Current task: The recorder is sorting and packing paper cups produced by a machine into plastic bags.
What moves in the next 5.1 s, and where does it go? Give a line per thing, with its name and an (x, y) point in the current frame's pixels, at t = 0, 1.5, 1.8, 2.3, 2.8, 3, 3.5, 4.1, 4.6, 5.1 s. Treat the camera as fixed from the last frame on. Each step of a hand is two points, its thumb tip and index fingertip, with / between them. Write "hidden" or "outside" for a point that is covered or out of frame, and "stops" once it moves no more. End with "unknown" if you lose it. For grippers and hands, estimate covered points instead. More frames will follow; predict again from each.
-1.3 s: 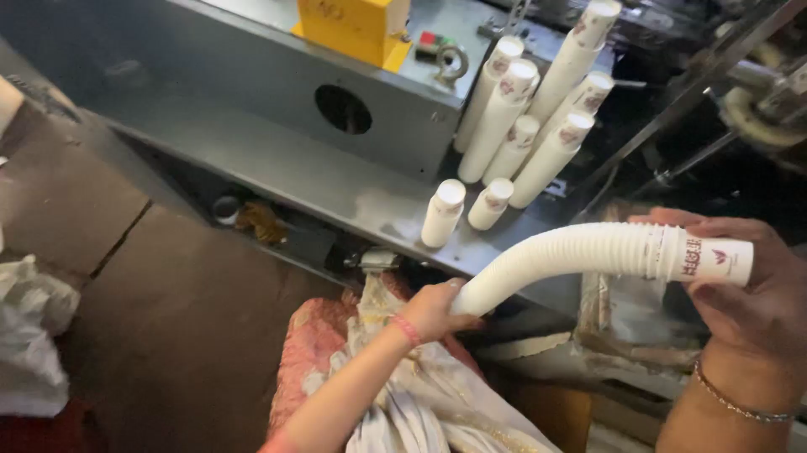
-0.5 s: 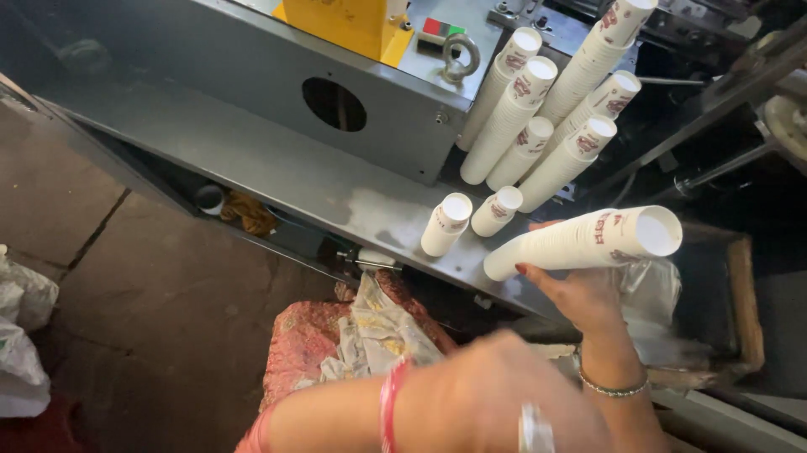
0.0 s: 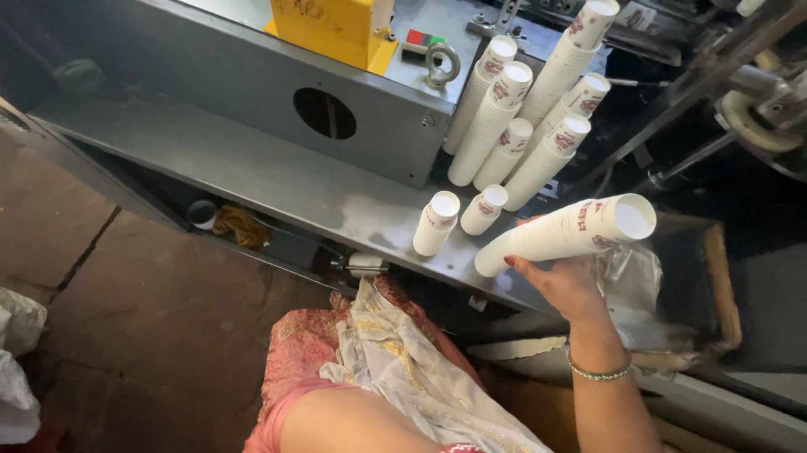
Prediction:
long stack of white paper cups: (564, 234) (554, 227) (528, 226) (523, 222) (496, 214) (495, 215) (504, 212) (604, 213) (515, 267) (454, 239)
short stack of white paper cups: hidden hidden hidden hidden hidden hidden hidden (430, 237) (449, 221) (447, 199)
right hand: (506, 259)/(525, 226) (503, 262)/(513, 226) (478, 263)/(492, 220) (468, 262)/(479, 218) (438, 257)/(453, 217) (435, 257)/(452, 219) (437, 256)/(453, 226) (490, 240)/(506, 216) (495, 297)/(514, 256) (451, 253)/(466, 214)

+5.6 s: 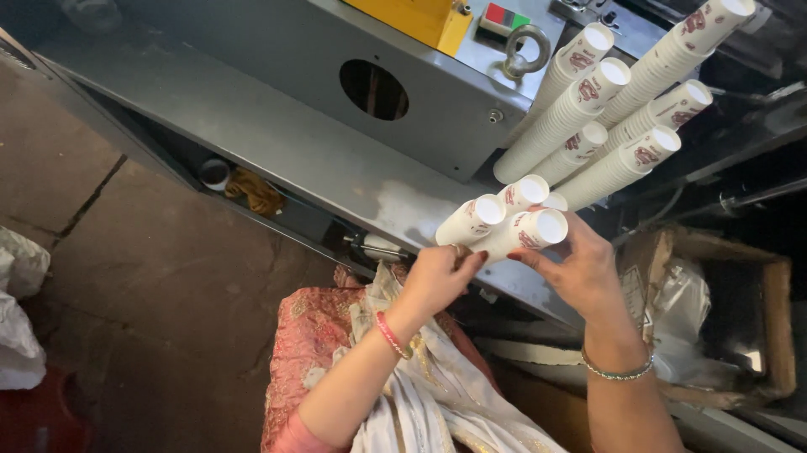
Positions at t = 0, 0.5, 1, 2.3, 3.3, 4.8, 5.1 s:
long stack of white paper cups: (520, 234) (525, 226) (603, 206) (569, 210) (525, 166) stops
short stack of white paper cups: hidden hidden (510, 228) (500, 237) (494, 246) stops
tall stack of white paper cups: (618, 169) (618, 169) (618, 169) (618, 169) (618, 169) (614, 216) (580, 219)
left hand: (478, 255)/(469, 263) (497, 246)/(496, 267) (494, 245)/(492, 274) (485, 269)/(477, 273) (461, 250)/(460, 212) (462, 253)/(465, 256) (477, 254)/(475, 262)
right hand: (514, 253)/(534, 214) (509, 240)/(540, 213) (566, 224)/(597, 190) (552, 222)/(578, 195) (480, 271)/(497, 234) (538, 252)/(553, 219) (523, 260)/(528, 219)

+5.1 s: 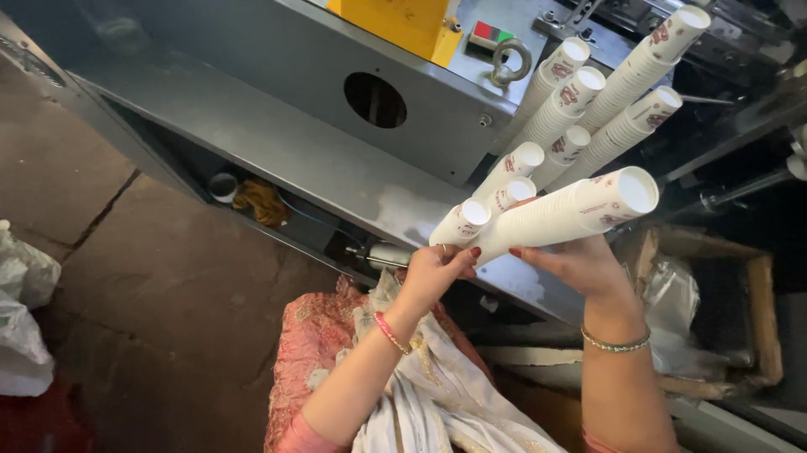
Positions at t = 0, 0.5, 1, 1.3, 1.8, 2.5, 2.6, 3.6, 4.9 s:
short stack of white paper cups: (486, 245) (488, 239) (491, 232) (490, 237) (490, 237) (498, 295) (499, 306) (514, 311) (546, 313)
tall stack of white paper cups: (567, 213) (561, 208) (657, 219) (594, 241) (599, 246) stops
left hand: (474, 252)/(473, 261) (492, 254)/(492, 273) (484, 258)/(479, 276) (447, 250)/(450, 254) (445, 247)/(443, 239) (492, 326)/(477, 290) (491, 336)/(474, 304) (492, 340)/(473, 297) (498, 351)/(493, 299)
right hand: (517, 253)/(520, 214) (512, 252)/(517, 213) (564, 247)/(579, 222) (547, 272)/(565, 255) (486, 265)/(505, 244) (518, 309)/(516, 275) (512, 322)/(509, 285) (535, 329)/(535, 288) (554, 340)/(567, 289)

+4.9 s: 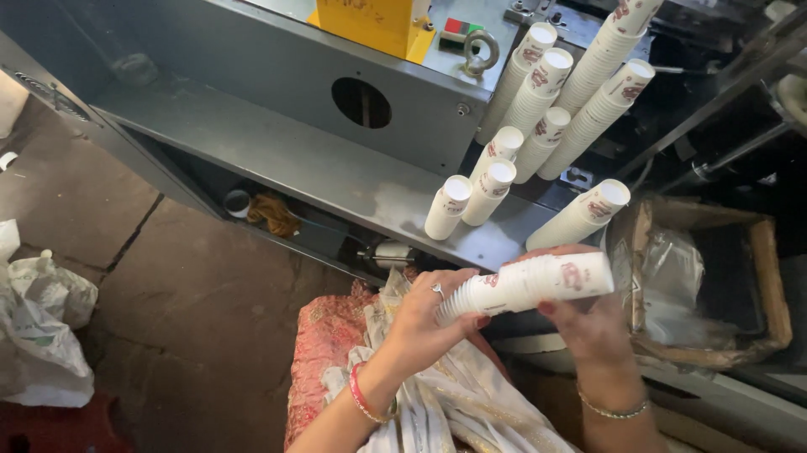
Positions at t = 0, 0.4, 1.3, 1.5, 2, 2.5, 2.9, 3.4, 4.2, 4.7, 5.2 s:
short stack of white paper cups: (526, 284) (537, 288) (561, 291) (549, 296) (564, 295) (564, 288) (571, 290) (580, 277) (578, 245) (480, 231) (483, 230)
few nested white paper cups: hidden hidden hidden hidden hidden hidden hidden hidden (466, 254) (451, 181) (461, 189)
left hand: (484, 324)/(476, 276) (493, 327)/(479, 276) (501, 332)/(483, 278) (502, 326)/(484, 272) (496, 322)/(491, 278) (499, 323)/(487, 271) (504, 331)/(488, 271) (509, 322)/(493, 263) (476, 275)/(461, 240) (451, 195)/(445, 169) (468, 205)/(455, 180)
right hand: (532, 306)/(542, 259) (518, 309)/(527, 266) (535, 311)/(541, 271) (527, 314)/(543, 274) (538, 312)/(559, 270) (517, 317)/(526, 271) (531, 305)/(544, 268) (538, 301)/(551, 259) (515, 258)/(520, 234) (458, 250)/(478, 225) (462, 254)/(483, 225)

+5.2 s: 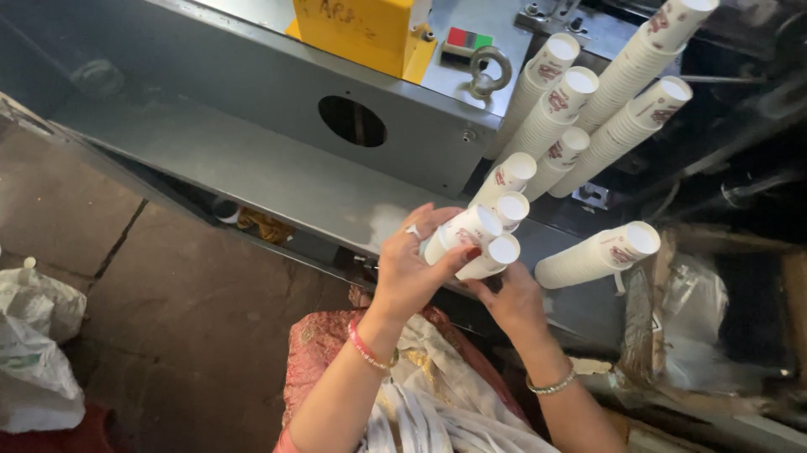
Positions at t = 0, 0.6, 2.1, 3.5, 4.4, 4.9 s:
tall stack of white paper cups: (596, 255) (596, 255) (546, 280) (555, 245) stops
tall stack of white paper cups: (620, 136) (620, 136) (620, 136) (648, 129) (579, 296) (577, 269)
left hand: (474, 253)/(460, 219) (532, 320)/(543, 312) (510, 294)/(505, 303) (554, 295)/(535, 298) (555, 338)/(555, 299) (503, 306)/(488, 309)
right hand: (466, 284)/(490, 252) (617, 327)/(658, 280) (535, 302)/(549, 248) (653, 109)/(707, 72) (592, 353)/(597, 287) (540, 305)/(551, 277)

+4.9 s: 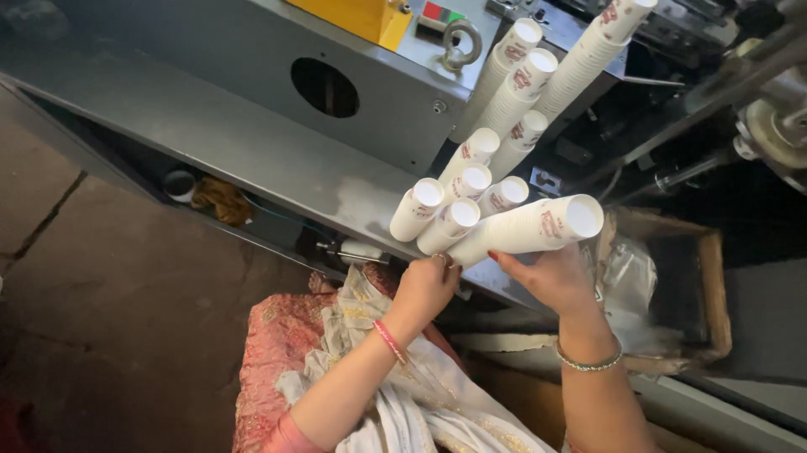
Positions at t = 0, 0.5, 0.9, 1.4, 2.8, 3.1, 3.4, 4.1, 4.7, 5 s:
tall stack of white paper cups: (526, 229) (527, 222) (616, 220) (497, 264) (513, 192) stops
very tall stack of white paper cups: (586, 59) (586, 59) (586, 59) (586, 59) (586, 59) (586, 59) (586, 59) (583, 54) (623, 11) (680, 130)
short stack of white paper cups: hidden hidden (492, 229) (540, 154) stops
small bunch of white paper cups: hidden hidden hidden hidden (614, 85) outside outside hidden hidden hidden
left hand: (459, 267)/(445, 271) (472, 255)/(468, 269) (491, 252)/(479, 275) (464, 278)/(457, 278) (495, 257)/(474, 269) (502, 258)/(484, 259) (511, 262)/(495, 263) (505, 247)/(495, 247) (500, 247)/(493, 246) (516, 237)/(505, 244)
right hand: (492, 256)/(502, 230) (491, 258)/(499, 236) (535, 241)/(546, 223) (474, 278)/(489, 258) (601, 103)/(634, 68) outside outside (558, 82)/(588, 29) (554, 112)/(588, 71) (589, 193)/(613, 153)

